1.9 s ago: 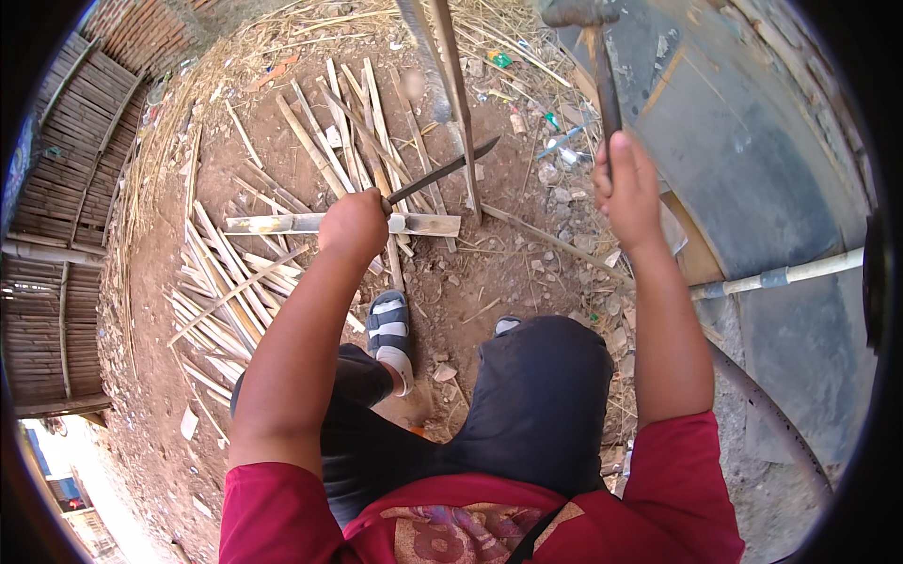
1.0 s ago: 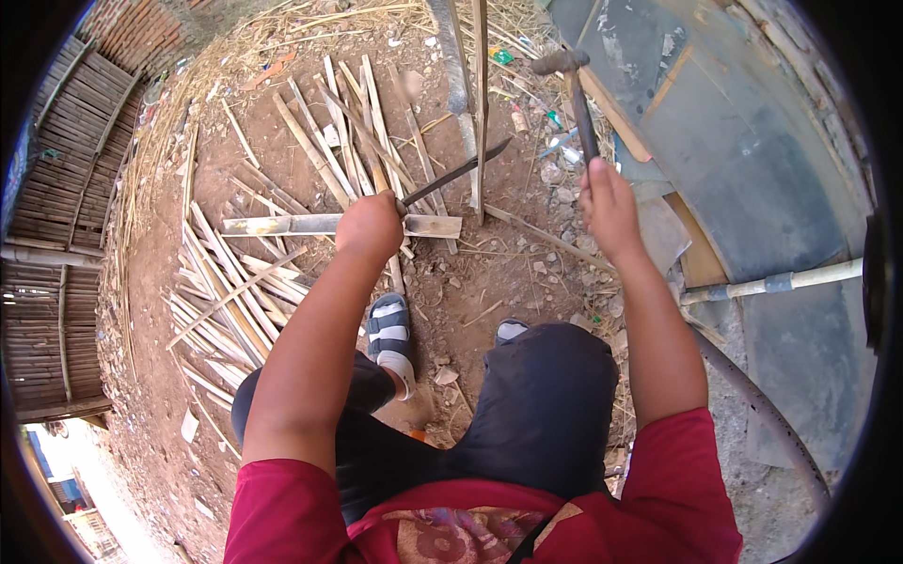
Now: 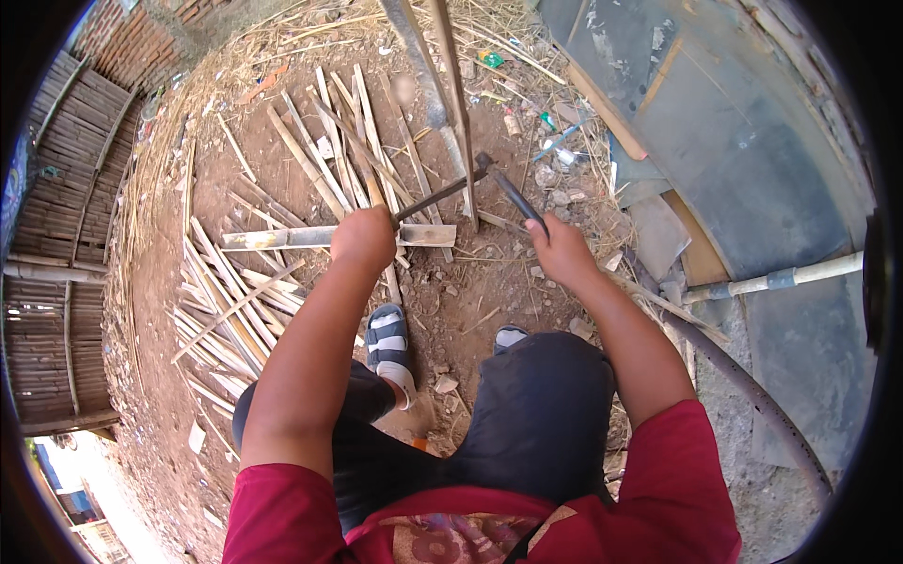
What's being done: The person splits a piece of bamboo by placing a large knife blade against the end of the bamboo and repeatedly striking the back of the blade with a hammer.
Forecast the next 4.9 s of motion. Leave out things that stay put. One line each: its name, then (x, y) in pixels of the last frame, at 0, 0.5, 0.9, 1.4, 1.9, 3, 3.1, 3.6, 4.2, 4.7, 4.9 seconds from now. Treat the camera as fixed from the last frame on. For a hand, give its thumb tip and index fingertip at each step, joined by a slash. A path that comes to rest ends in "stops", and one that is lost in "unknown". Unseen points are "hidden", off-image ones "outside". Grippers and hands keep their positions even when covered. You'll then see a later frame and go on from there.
large knife with wooden handle: (427, 200) (431, 197) (433, 203) (431, 208) (436, 216) (434, 215) (437, 213) (438, 214) (436, 216) (437, 219) (442, 213)
hammer with dark handle: (514, 193) (526, 194) (514, 190) (519, 206) (512, 195) (544, 156) (543, 164) (517, 198) (516, 236) (518, 188) (542, 164)
wide bamboo slat: (435, 99) (423, 92) (431, 99) (413, 104) (437, 107) (412, 106) (419, 103) (418, 102) (412, 107) (414, 112) (432, 100)
thin bamboo strip: (450, 63) (441, 60) (449, 68) (426, 69) (461, 80) (439, 96) (447, 94) (452, 99) (441, 96) (440, 104) (467, 108)
left hand: (392, 230)/(382, 228) (396, 232)/(385, 229) (397, 233)/(389, 230) (397, 238)/(388, 237) (400, 238)/(394, 237) (401, 246)/(392, 243) (401, 246)/(393, 243) (401, 246)/(394, 242) (407, 247)/(394, 244) (403, 248)/(393, 245) (408, 245)/(398, 238)
right hand: (541, 205)/(549, 223) (547, 218)/(552, 240) (530, 211)/(540, 231) (542, 228)/(547, 241) (533, 213)/(539, 230) (545, 208)/(546, 225) (541, 213)/(544, 228) (536, 216)/(539, 236) (532, 251)/(539, 266) (534, 213)/(538, 235) (542, 207)/(543, 229)

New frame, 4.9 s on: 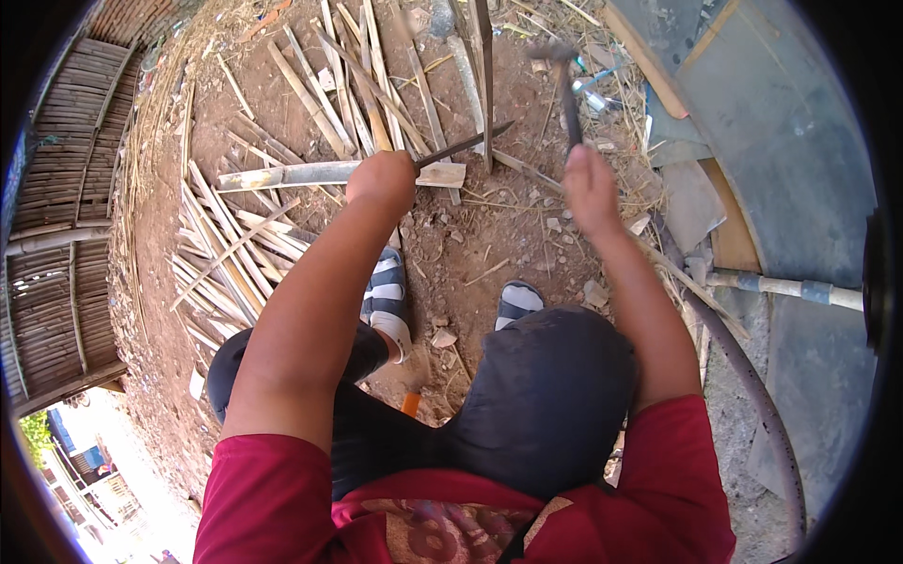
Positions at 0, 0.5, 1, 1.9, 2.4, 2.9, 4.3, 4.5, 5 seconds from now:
hammer with dark handle: (570, 106) (565, 129) (532, 156) (523, 160) (503, 180) (498, 156) (610, 143) (580, 124) (544, 147)
wide bamboo slat: (443, 25) (447, 24) (442, 28) (479, 44) (479, 47) (474, 34) (468, 35) (483, 34) (482, 36)
thin bamboo strip: (484, 35) (486, 34) (480, 39) (505, 48) (506, 41) (508, 28) (500, 37) (511, 38) (507, 44)
left hand: (407, 185)/(398, 177) (408, 182)/(401, 175) (410, 184)/(401, 176) (410, 180)/(412, 175) (412, 184)/(414, 180) (409, 188)/(408, 185) (427, 197)/(404, 182) (429, 197)/(403, 188) (416, 186)/(402, 181)
right hand: (565, 154)/(564, 179) (571, 162)/(561, 188) (549, 177)/(557, 197) (540, 207)/(543, 224) (526, 208)/(539, 219) (523, 187)/(534, 202) (625, 182)/(612, 203) (579, 170)/(574, 188) (549, 168)/(557, 186)

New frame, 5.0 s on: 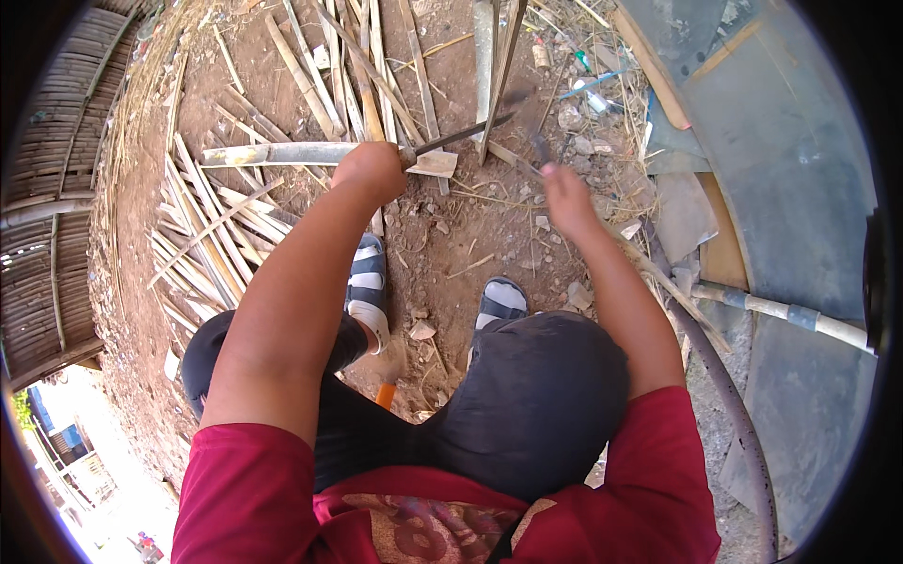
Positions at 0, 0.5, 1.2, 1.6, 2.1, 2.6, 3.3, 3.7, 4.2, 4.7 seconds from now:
hammer with dark handle: (539, 144) (528, 150) (548, 153) (536, 128) (559, 117) (565, 105) (532, 143) (532, 142) (552, 129) (566, 109)
wide bamboo slat: (485, 25) (480, 15) (476, 37) (461, 18) (467, 31) (472, 30) (483, 26) (520, 40) (486, 46) (485, 51)
thin bamboo strip: (511, 35) (515, 22) (498, 42) (498, 27) (495, 36) (498, 35) (500, 33) (544, 45) (506, 51) (516, 55)
right hand: (542, 166)/(549, 184) (541, 175)/(548, 193) (569, 185)/(561, 209) (551, 157)/(552, 182) (567, 153)/(562, 179) (571, 143)/(563, 171) (542, 171)/(545, 196) (549, 161)/(550, 176) (564, 152)/(567, 175) (568, 142)/(562, 169)

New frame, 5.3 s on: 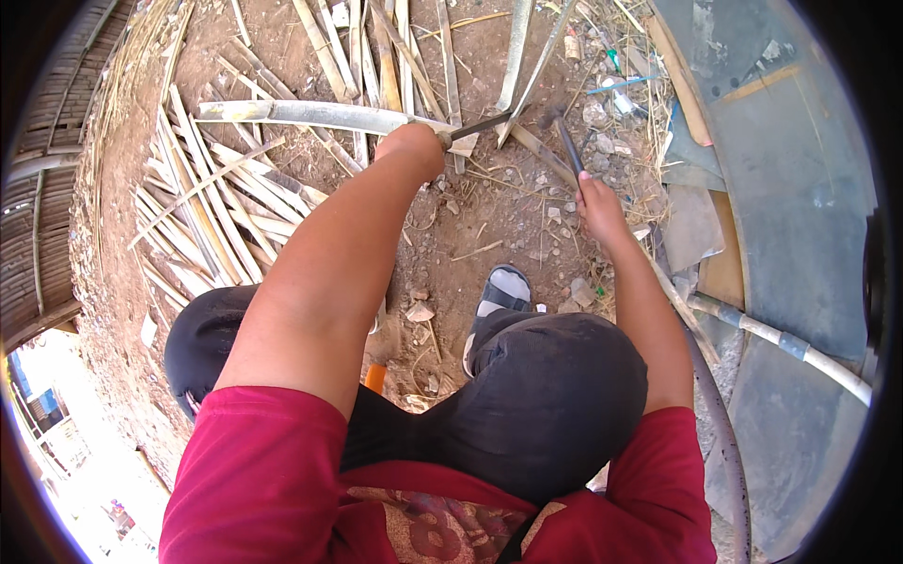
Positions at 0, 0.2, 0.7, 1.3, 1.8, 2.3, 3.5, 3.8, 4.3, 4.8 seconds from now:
large knife with wooden handle: (470, 130) (467, 132) (466, 132) (462, 135) (460, 139) (447, 143) (428, 43) (337, 17) (314, 47) (241, 15)
hammer with dark handle: (570, 147) (566, 114) (545, 130) (538, 130) (540, 114) (541, 138) (732, 148) hidden (600, 41) (486, 147)
wide bamboo slat: (521, 25) (509, 25) (502, 26) (489, 26) (453, 25) (352, 38) (332, 24) stops
thin bamboo strip: (556, 35) (542, 34) (536, 34) (527, 36) (500, 36) (406, 19) outside stops
left hand: (429, 157)/(420, 154) (426, 161)/(418, 158) (424, 160)/(417, 155) (424, 168)/(415, 163) (421, 165)/(408, 162) (416, 177)/(400, 177) (402, 133)/(374, 133) (345, 134)/(323, 141) (317, 163)/(322, 172) (250, 160)/(301, 175)
right hand: (583, 174)/(577, 201) (578, 142)/(574, 168) (561, 149)/(561, 175) (551, 151)/(557, 178) (553, 133)/(554, 162) (555, 163)/(551, 190) (737, 224)/(709, 247) (801, 165)/(733, 202) (649, 189)/(629, 207) (527, 220)/(553, 220)

